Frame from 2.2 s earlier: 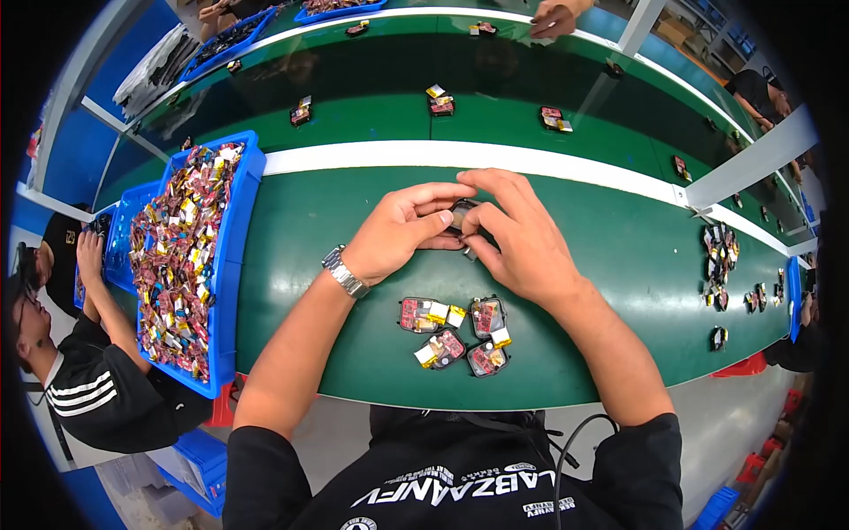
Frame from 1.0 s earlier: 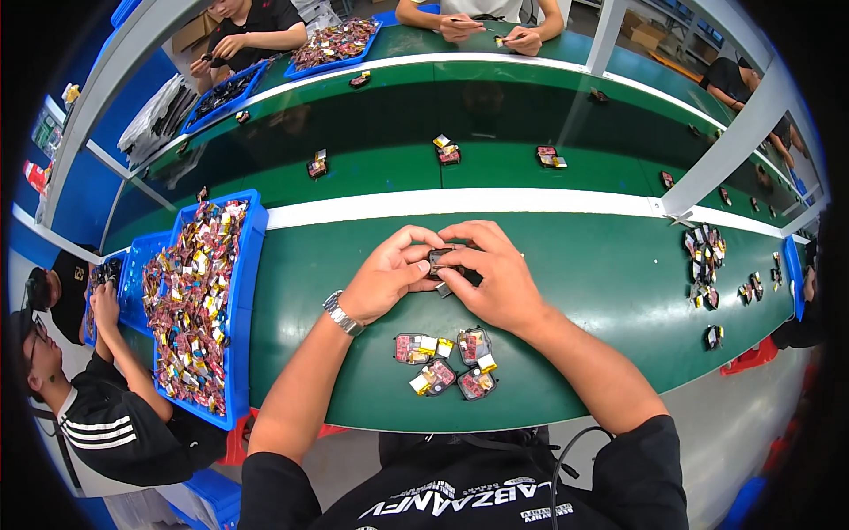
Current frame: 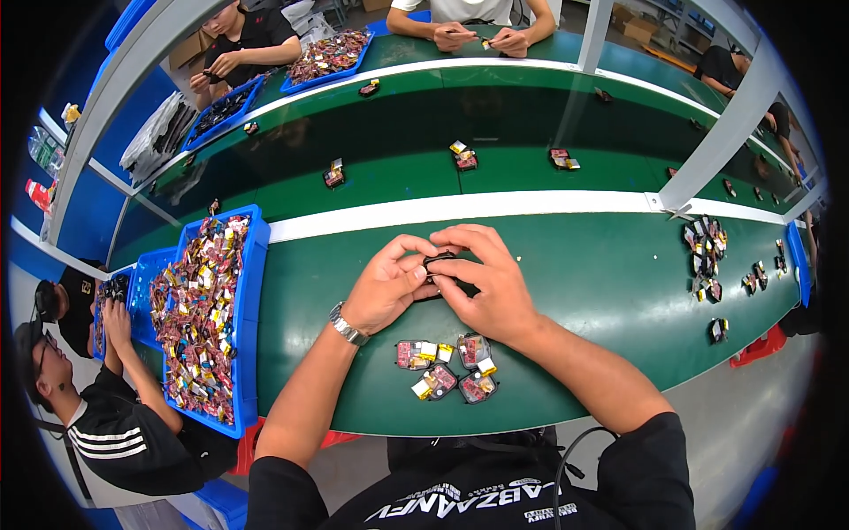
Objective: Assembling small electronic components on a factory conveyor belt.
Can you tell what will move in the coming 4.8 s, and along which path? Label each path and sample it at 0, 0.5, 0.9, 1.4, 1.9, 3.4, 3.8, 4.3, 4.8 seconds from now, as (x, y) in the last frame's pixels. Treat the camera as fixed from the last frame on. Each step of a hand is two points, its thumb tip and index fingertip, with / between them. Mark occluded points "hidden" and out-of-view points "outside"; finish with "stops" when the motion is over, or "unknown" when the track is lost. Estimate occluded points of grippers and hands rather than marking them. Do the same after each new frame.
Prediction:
black casing with red circuit board: (439, 268) (442, 268) (440, 264) (411, 263) (416, 264) (467, 150) (491, 159) stops
black casing with red circuit board: (464, 158) (464, 158) (464, 158) (464, 158) (464, 158) hidden (549, 155) (424, 261) (417, 260)
left hand: (425, 269)/(429, 251) (417, 269)/(423, 252) (419, 266)/(426, 250) (422, 255)/(429, 239) (427, 257)/(435, 241) (406, 240)/(418, 212) (408, 244)/(420, 227) (401, 232)/(428, 236) (421, 253)/(435, 231)
right hand: (445, 277)/(438, 266) (444, 281)/(438, 271) (445, 281)/(432, 268) (444, 266)/(438, 250) (453, 265)/(445, 254) (490, 156)/(497, 139) (543, 161)/(562, 144) (449, 270)/(437, 216) (449, 274)/(437, 253)

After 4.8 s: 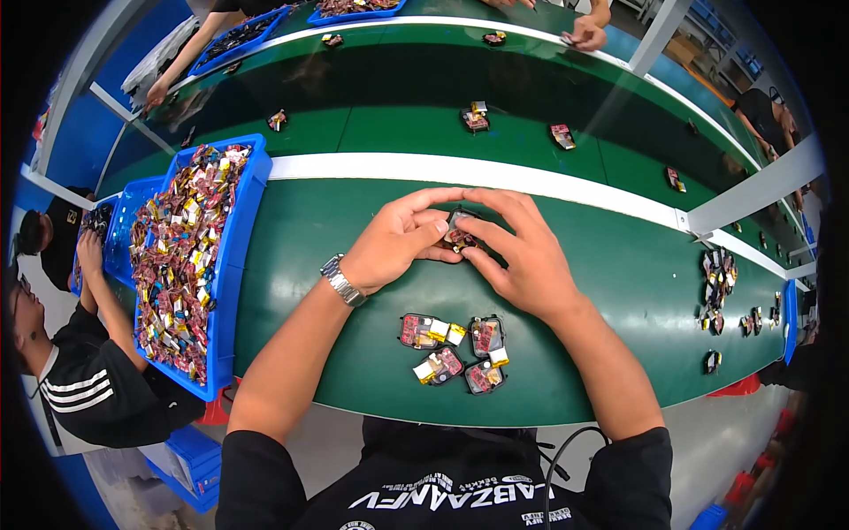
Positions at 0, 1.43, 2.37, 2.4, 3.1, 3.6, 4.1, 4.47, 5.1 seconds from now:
black casing with red circuit board: (460, 231) (506, 236) (509, 241) (512, 241) (527, 243) (506, 236) (510, 218) (543, 126) (597, 129)
black casing with red circuit board: (475, 118) (475, 118) (475, 118) (475, 118) (475, 118) (475, 118) (475, 118) (475, 118) (609, 142)
left hand: (448, 220)/(464, 198) (454, 236)/(468, 214) (449, 230)/(464, 217) (449, 231)/(464, 217) (453, 228)/(465, 214) (454, 228)/(468, 214) (448, 222)/(460, 200) (446, 212)/(448, 177) (454, 227)/(468, 213)
right hand: (475, 249)/(468, 224) (474, 248)/(472, 237) (464, 252)/(456, 236) (464, 252)/(455, 236) (478, 237)/(474, 223) (475, 241)/(472, 229) (461, 247)/(463, 218) (504, 154)/(510, 136) (578, 153)/(604, 136)

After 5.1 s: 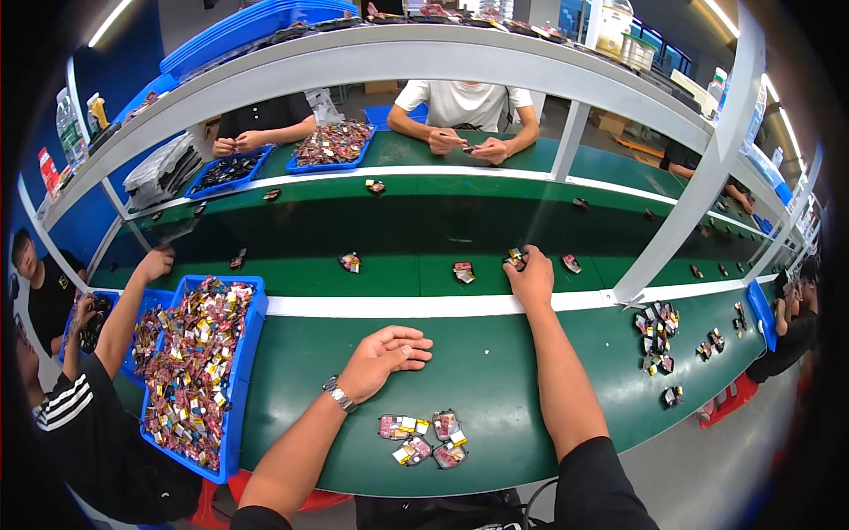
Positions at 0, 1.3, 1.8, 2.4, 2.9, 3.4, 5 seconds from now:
black casing with red circuit board: (516, 260) (411, 350) (417, 351) (429, 352) stops
right hand: (508, 268)/(528, 247) (434, 363)/(436, 354) (435, 365)/(433, 357) (430, 367)/(430, 360) (428, 366)/(423, 353) (426, 363)/(420, 351) (429, 356)/(429, 346)

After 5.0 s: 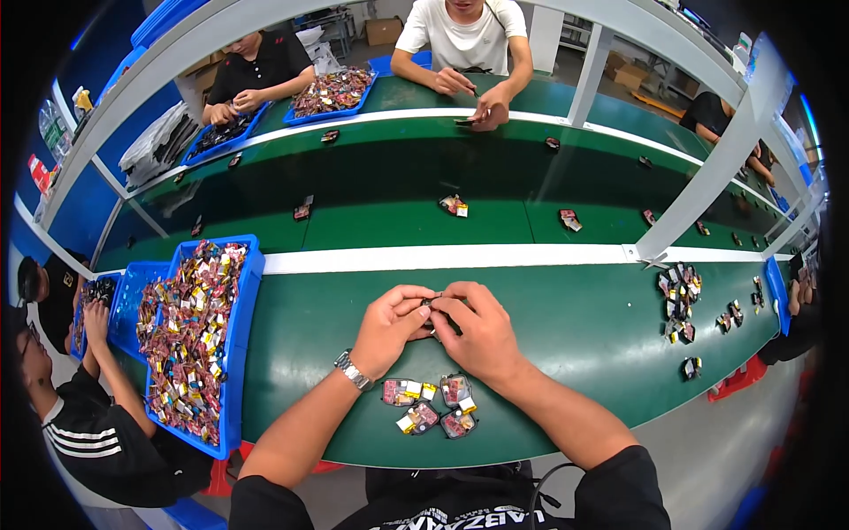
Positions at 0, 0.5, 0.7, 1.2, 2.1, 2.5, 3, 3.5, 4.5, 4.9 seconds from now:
black casing with red circuit board: (432, 309) (444, 321) (442, 322) (439, 320) (517, 216) stops
black casing with red circuit board: (454, 205) (454, 205) (454, 205) (454, 205) (493, 204) (469, 234) (419, 310) (419, 310) (432, 316) (432, 314)
left hand: (426, 309)/(432, 294) (423, 309)/(428, 298) (422, 311)/(427, 300) (429, 317)/(434, 298) (422, 308)/(428, 294) (401, 286)/(412, 282) (417, 303)/(428, 286) (421, 318)/(427, 289) (419, 314)/(429, 295) (416, 311)/(427, 295)
right hand: (440, 314)/(439, 303) (437, 313)/(438, 302) (437, 314)/(439, 301) (442, 313)/(441, 299) (488, 203)/(505, 181) (464, 245)/(478, 205) (442, 320)/(442, 301) (443, 321)/(438, 311) (437, 321)/(435, 312) (435, 321)/(429, 311)

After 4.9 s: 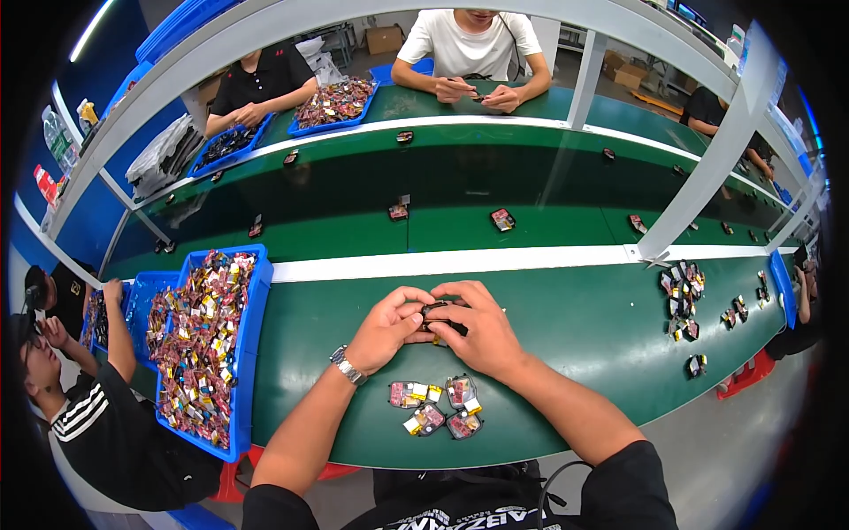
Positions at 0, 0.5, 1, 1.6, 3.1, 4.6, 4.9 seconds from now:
black casing with red circuit board: (434, 317) (432, 313) (434, 314) (424, 309) (429, 317) (525, 221) (530, 225)
black casing with red circuit board: (399, 209) (399, 209) (399, 209) (399, 209) (399, 209) (399, 209) (523, 209)
left hand: (421, 316)/(431, 300) (420, 314)/(427, 300) (417, 316)/(424, 301) (419, 305)/(424, 292) (428, 310)/(432, 299) (409, 297)/(414, 283) (406, 302)/(412, 293)
right hand: (439, 325)/(433, 315) (435, 324)/(426, 309) (438, 324)/(430, 313) (437, 317)/(433, 303) (444, 305)/(442, 293) (526, 211)/(532, 205) (485, 209)/(506, 198)

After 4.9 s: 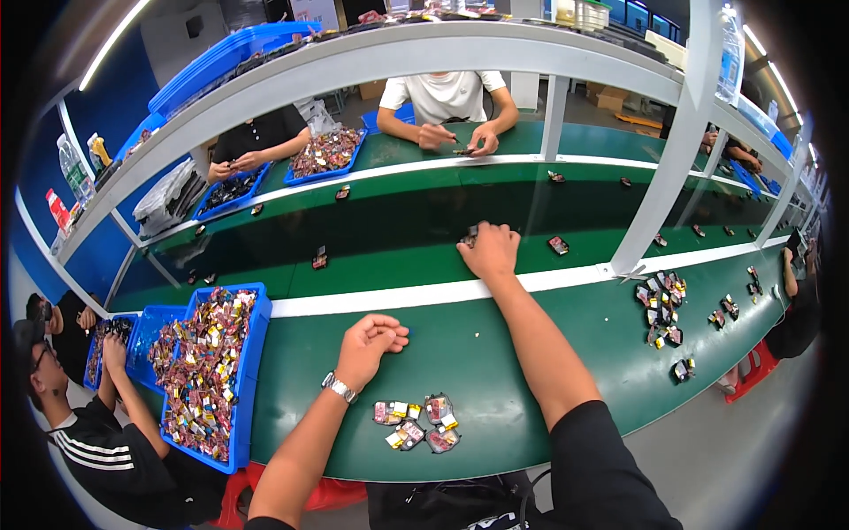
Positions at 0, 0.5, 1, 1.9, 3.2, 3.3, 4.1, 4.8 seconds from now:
black casing with red circuit board: (470, 238) (412, 345) (387, 348) (399, 340) (409, 348) stops
left hand: (390, 331)/(395, 324) (387, 315)/(401, 319) (402, 336)/(414, 320) (406, 338)/(413, 320) (412, 350)/(420, 329) stops
right hand: (463, 245)/(482, 233) (435, 349)/(426, 311) (434, 346)/(423, 326) (426, 348)/(424, 335) (426, 354)/(424, 350) (425, 354)/(424, 350) (423, 353)/(416, 342) (419, 352)/(411, 341)

